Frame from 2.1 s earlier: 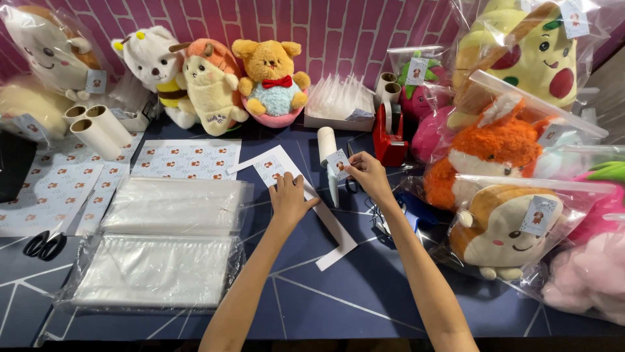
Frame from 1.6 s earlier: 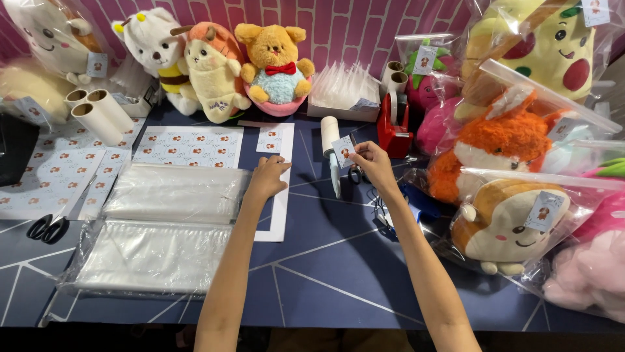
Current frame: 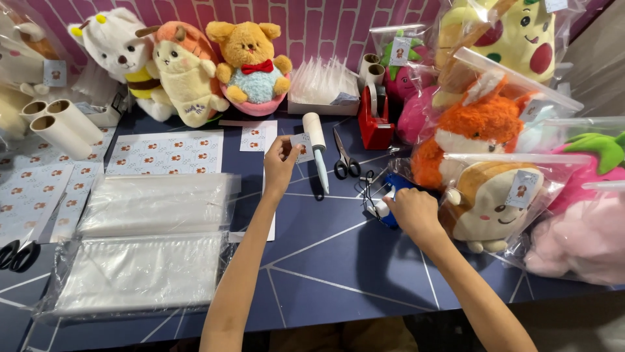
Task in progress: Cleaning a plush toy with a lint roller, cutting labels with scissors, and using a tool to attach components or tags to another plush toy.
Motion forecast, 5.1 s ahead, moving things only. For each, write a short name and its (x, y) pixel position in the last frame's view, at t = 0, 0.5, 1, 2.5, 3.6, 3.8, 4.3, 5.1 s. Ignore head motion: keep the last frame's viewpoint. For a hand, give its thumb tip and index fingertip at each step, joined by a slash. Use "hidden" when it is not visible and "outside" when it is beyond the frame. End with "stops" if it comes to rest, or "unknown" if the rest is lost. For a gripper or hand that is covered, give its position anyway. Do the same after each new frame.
blue tagging gun: (395, 193) (388, 204) (411, 170) (354, 60) (346, 45) (349, 46) (350, 41) (356, 42)
small light blue bear label: (302, 148) (297, 142) (300, 139) (317, 103) (322, 102) stops
left hand: (300, 145)/(298, 140) (294, 138)/(293, 134) (298, 135)/(296, 121) (314, 94)/(313, 83) (320, 92)/(319, 89) stops
right hand: (388, 199)/(406, 205) (376, 208)/(403, 206) (393, 180)/(408, 168) (336, 125)/(339, 110) (333, 120)/(332, 122) stops

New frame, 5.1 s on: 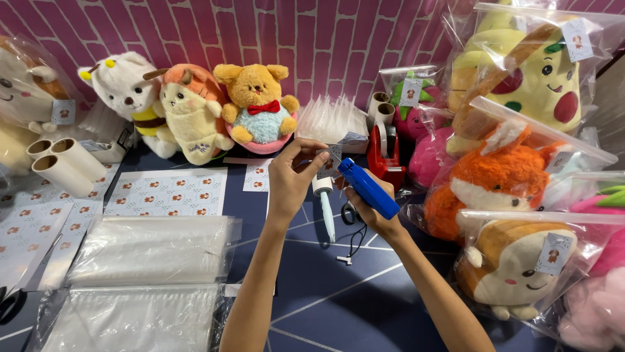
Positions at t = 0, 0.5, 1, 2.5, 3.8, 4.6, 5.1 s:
blue tagging gun: (368, 189) (368, 188) (365, 187) (365, 182) (372, 173) (381, 170) (381, 181)
small light blue bear label: (330, 158) (331, 155) (332, 155) (339, 170) (348, 158) (356, 154) (358, 167)
left hand: (327, 152)/(325, 148) (329, 151)/(332, 148) (328, 152)/(332, 150) (330, 156)/(332, 153) (285, 146)/(286, 147) (251, 143)/(235, 134) (251, 145)/(239, 145)
right hand: (338, 183)/(340, 190) (344, 182)/(340, 183) (343, 184)/(338, 175) (341, 183)/(339, 185) (344, 175)/(340, 178) (360, 175)/(356, 171) (360, 183)/(357, 178)

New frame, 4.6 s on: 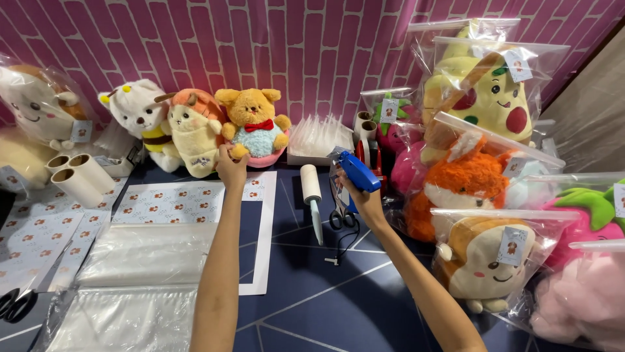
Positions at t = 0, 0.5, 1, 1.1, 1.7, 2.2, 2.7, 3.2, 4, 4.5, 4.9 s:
yellow plush bear with red bow tie in pink cup: (255, 127) (256, 130) (274, 157) (280, 171) (274, 189) (301, 192) (304, 194) stops
blue tagging gun: (357, 171) (359, 181) (372, 181) (373, 180) (363, 173) (372, 168) (360, 155) (360, 155) (354, 153) (371, 178) (359, 193)
small light blue bear label: (336, 158) (338, 169) (353, 166) (355, 165) (345, 160) (353, 156) (341, 141) (337, 139) (333, 139) (350, 160) (339, 177)
lint roller with light blue handle: (312, 198) (312, 198) (312, 198) (312, 198) (326, 218) (350, 212) (350, 212) (350, 212) (350, 212) (350, 212) hidden
left hand: (247, 154)/(234, 146) (247, 155)/(237, 155) (255, 184)/(246, 182) (260, 198)/(253, 197) (260, 222)/(250, 220) (279, 223)/(270, 216) (279, 228)/(273, 215) (329, 158)/(322, 142) (317, 162)/(321, 159) (322, 161)/(318, 165) (323, 159)/(320, 164)
right hand: (339, 176)/(337, 173) (340, 183)/(338, 180) (354, 180)/(350, 179) (356, 178)/(352, 177) (344, 173)/(342, 172) (351, 169)/(352, 171) (332, 156)/(334, 169) (333, 153)/(334, 157) (331, 154)/(332, 154) (350, 172)/(350, 169) (345, 192)/(342, 188)

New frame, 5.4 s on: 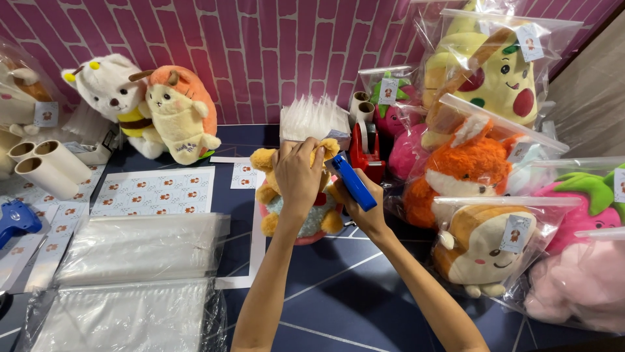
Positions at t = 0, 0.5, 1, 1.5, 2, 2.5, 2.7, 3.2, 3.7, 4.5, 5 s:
left hand: (321, 148)/(320, 151) (322, 151)/(322, 149) (324, 153)/(327, 150) (328, 156)/(333, 153) (323, 155)/(330, 151) (325, 161)/(335, 144) (321, 160)/(334, 146) (321, 154)/(337, 146) (319, 153)/(333, 146) (321, 149)/(328, 147) (322, 148)/(329, 146)
right hand: (336, 180)/(337, 180) (337, 179)/(340, 179) (338, 176)/(339, 174) (340, 175)/(340, 174) (336, 174)/(336, 171) (333, 181)/(343, 163) (334, 181)/(343, 164) (333, 180)/(341, 164) (335, 181)/(340, 164) (334, 167)/(343, 171) (337, 168)/(346, 174)

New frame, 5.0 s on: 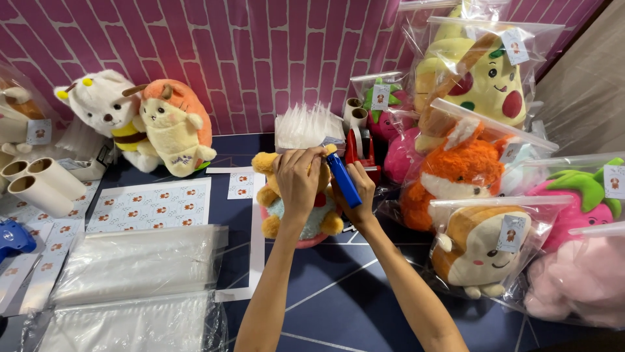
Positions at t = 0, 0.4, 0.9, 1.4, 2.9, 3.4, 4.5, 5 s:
blue tagging gun: (343, 180) (343, 179) (343, 181) (340, 186) (389, 214) (382, 244) (389, 242) (389, 242)
left hand: (318, 156)/(325, 154) (319, 155)/(325, 151) (318, 158)/(322, 152) (316, 158)/(314, 160) (308, 146)/(306, 144) (305, 145)/(303, 144) (312, 150)/(308, 147) (293, 170)/(280, 160)
right hand: (334, 175)/(342, 181) (335, 176)/(344, 181) (332, 176)/(340, 178) (327, 180)/(336, 180) (369, 205)/(386, 204) (382, 244)/(398, 232) (342, 171)/(346, 143) (325, 155)/(326, 142)

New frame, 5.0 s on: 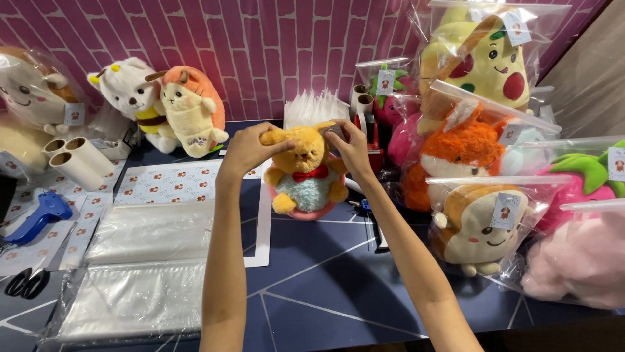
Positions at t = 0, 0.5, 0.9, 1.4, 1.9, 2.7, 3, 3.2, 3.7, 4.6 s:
yellow plush bear with red bow tie in pink cup: (305, 170) (302, 169) (301, 170) (284, 144) (270, 141) (291, 138) (289, 132) (295, 129) (291, 128) (286, 133)
small light blue bear label: (334, 132) (333, 137) (333, 138) (317, 115) (299, 113) (319, 110) (319, 105) (325, 104) (318, 100) (313, 107)
left hand: (293, 144)/(282, 136) (275, 138)/(271, 135) (262, 157)/(268, 159) (245, 148)/(253, 137) (232, 143)/(239, 135) (255, 141)/(263, 135) (255, 138)/(263, 137) (259, 132)/(267, 135) (256, 134)/(259, 132) (201, 168)/(205, 165)
right hand: (325, 133)/(326, 121) (336, 151)/(335, 144) (327, 170)/(326, 158) (312, 142)/(313, 131) (296, 139)/(297, 132) (318, 135)/(318, 128) (319, 133)/(319, 125) (323, 133)/(323, 126) (324, 129)/(329, 120) (283, 193)/(276, 193)

